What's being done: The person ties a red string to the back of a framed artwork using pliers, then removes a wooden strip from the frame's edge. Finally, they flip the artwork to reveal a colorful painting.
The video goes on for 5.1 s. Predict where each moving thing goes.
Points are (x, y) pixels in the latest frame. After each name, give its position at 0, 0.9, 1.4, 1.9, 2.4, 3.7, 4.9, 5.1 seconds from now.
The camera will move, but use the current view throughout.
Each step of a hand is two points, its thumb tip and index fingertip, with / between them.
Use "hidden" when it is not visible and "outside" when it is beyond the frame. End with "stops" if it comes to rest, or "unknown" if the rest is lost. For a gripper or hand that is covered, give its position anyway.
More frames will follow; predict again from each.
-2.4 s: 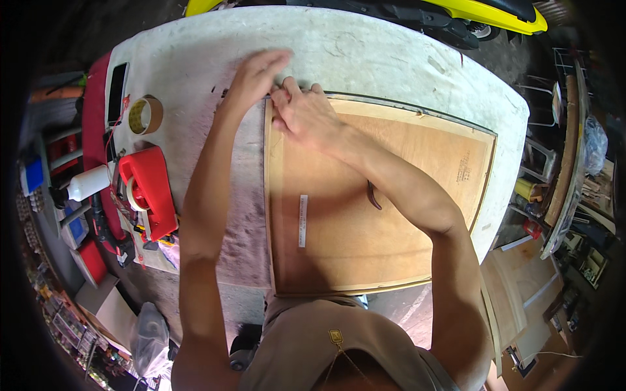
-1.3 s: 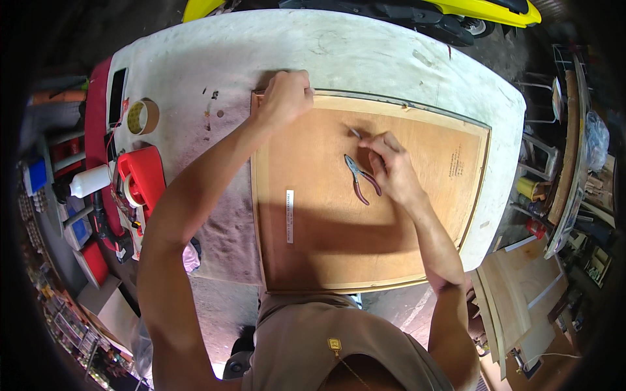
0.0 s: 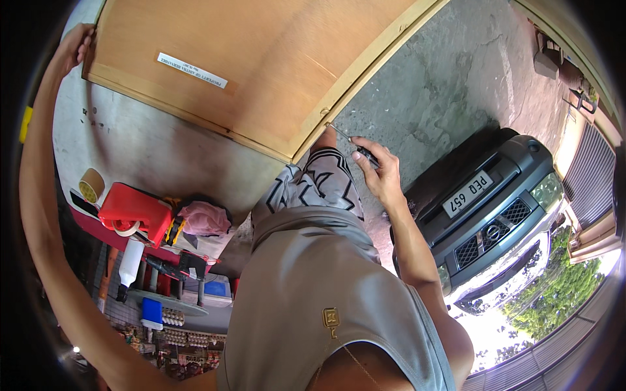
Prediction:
wooden picture frame with plywood back: (259, 34) (199, 29) stops
black-handled screwdriver: (364, 152) (350, 86) (267, 147) (302, 136) (244, 100) (251, 149) (256, 1) (183, 88)
small metal screw eye: (324, 111) (324, 111) (324, 111) (324, 111) (235, 164) hidden hidden hidden
left hand: (89, 23)/(87, 35) (199, 55)/(207, 66) (252, 126)/(247, 121) (278, 127)/(256, 128) (275, 123)/(270, 138) (260, 174)/(258, 170) (284, 118)/(277, 118) (279, 115)/(284, 117)
right hand: (355, 155)/(356, 141) (353, 100)/(340, 90) (277, 158)/(257, 149) (324, 146)/(306, 145) (244, 97)/(226, 88) (265, 159)/(247, 162) (275, 10)/outside (197, 89)/(198, 80)

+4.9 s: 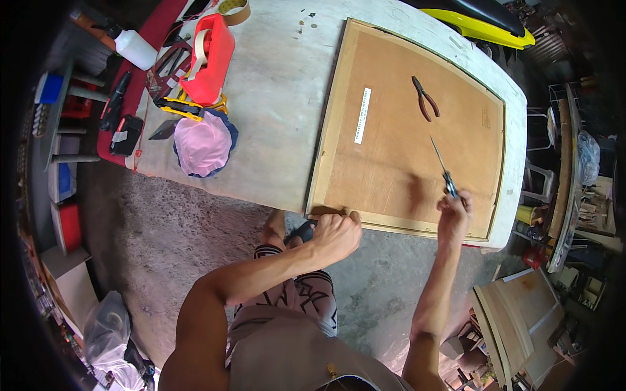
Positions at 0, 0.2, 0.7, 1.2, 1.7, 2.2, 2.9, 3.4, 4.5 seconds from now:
black-handled screwdriver: (448, 181) (387, 141) (285, 105) (290, 93) stops
knotted red string: (152, 83) (152, 83) (152, 83) (166, 75) (176, 72) (180, 66) (368, 129) (366, 129) (338, 115)
left hand: (355, 230)/(349, 223) (354, 224)/(348, 227) (362, 229)/(368, 237) (391, 248)/(396, 252) (297, 147)/(292, 136) (139, 165)/(136, 163) (354, 240)/(350, 237) (356, 234)/(351, 232) (336, 122)/(334, 116)
right hand: (447, 196)/(455, 195) (388, 155)/(399, 157) (294, 117)/(295, 108) (226, 1)/outside outside outside (389, 31)/(389, 30) (389, 31)/(386, 29) (384, 33)/(381, 32)

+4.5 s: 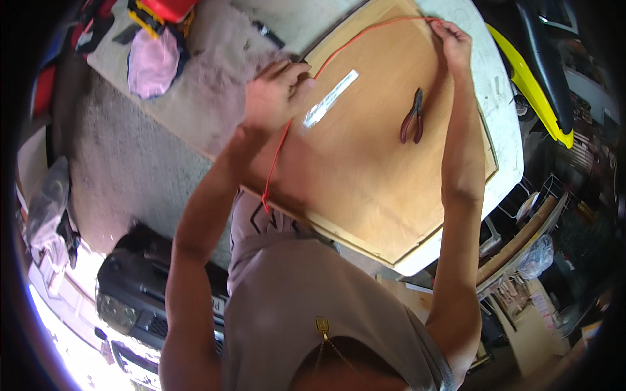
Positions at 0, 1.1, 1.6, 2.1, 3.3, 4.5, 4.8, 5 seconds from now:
red-handled pliers: (414, 115) hidden (422, 111) (269, 18) (242, 14) (255, 136) stops
knotted red string: (318, 73) (318, 74) outside stops
left hand: (304, 86)/(305, 79) (270, 94)/(277, 69) (255, 20)/outside (263, 6)/outside (203, 54)/(206, 43) (271, 85)/(286, 92) stops
right hand: (434, 22)/(433, 19) (356, 16)/(353, 6) (398, 112)/(427, 110) (249, 39)/(266, 38) (208, 94)/(222, 79) (240, 137)/(240, 152) (243, 137)/(240, 148) (246, 138)/(242, 147)

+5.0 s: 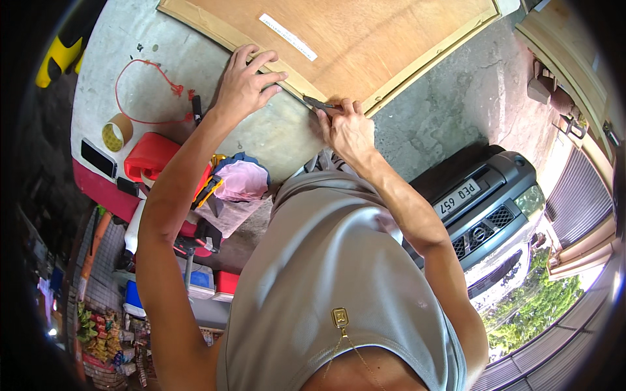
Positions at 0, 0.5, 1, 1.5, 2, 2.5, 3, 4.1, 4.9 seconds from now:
red-handled pliers: (319, 105) (320, 104) (319, 99) (315, 103) (307, 114) (269, 117) (251, 32) (237, 15) (237, 15)
left hand: (275, 88)/(282, 76) (274, 88)/(282, 76) (277, 90)/(283, 76) (277, 91)/(282, 77) (282, 93)/(288, 76) (219, 82)/(228, 104) (145, 45)/(136, 39) (142, 56)/(144, 49) (155, 58)/(159, 49)
right hand: (319, 114)/(328, 116) (320, 112)/(329, 114) (320, 109)/(328, 111) (318, 110)/(331, 119) (313, 111)/(301, 139) (278, 122)/(293, 145) (262, 39)/(277, 53) (210, 24)/(210, 21) (232, 34)/(218, 49)

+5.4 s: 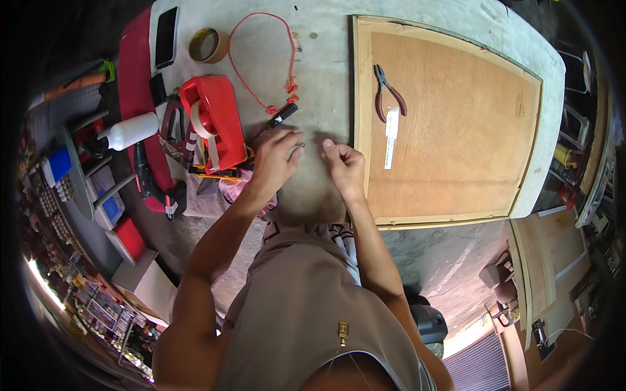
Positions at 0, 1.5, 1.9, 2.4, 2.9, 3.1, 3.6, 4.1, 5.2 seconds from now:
left hand: (301, 148)/(304, 135) (502, 261)/(508, 256) (529, 230)/(528, 227) (524, 170)/(522, 170) (510, 224)/(506, 224) (503, 241)/(503, 238) (472, 262)/(471, 261) (411, 268)/(408, 265) (322, 154)/(306, 154)
right hand: (327, 140)/(323, 155) (508, 230)/(501, 242) (525, 239)/(523, 243) (550, 178)/(551, 178) (557, 167)/(557, 168) (536, 177)/(534, 173) (436, 193)/(429, 187) (402, 184)/(399, 179) (515, 157)/(514, 154)

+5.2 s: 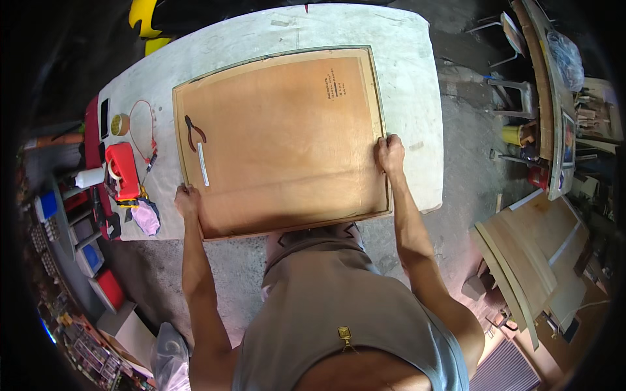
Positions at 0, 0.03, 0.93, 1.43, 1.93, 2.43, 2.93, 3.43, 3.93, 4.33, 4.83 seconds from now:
wooden picture frame with plywood back: (284, 142) (286, 141) (287, 139) (291, 145) (301, 143) (306, 143) (309, 147) (311, 148) (308, 149) (307, 149) (297, 143)
red-handled pliers: (194, 132) (194, 132) (142, 153) hidden hidden hidden hidden hidden hidden hidden hidden
left hand: (190, 185)/(184, 188) (192, 183)/(188, 186) (155, 148)/(141, 145) (387, 183)/(393, 153) (391, 186)/(387, 162) (390, 171)/(386, 158) (384, 178)/(379, 160) (387, 179)/(382, 161) (385, 174)/(380, 160) (384, 169)/(383, 154) (383, 159)/(382, 143)
right hand: (383, 137)/(386, 136) (387, 138)/(390, 138) (394, 127)/(386, 126) (381, 121)/(375, 114) (377, 122)/(370, 116) (376, 118)/(376, 116) (383, 198)/(370, 176) (384, 205)/(372, 177) (383, 202)/(372, 175) (381, 198)/(371, 172) (379, 189)/(370, 162)

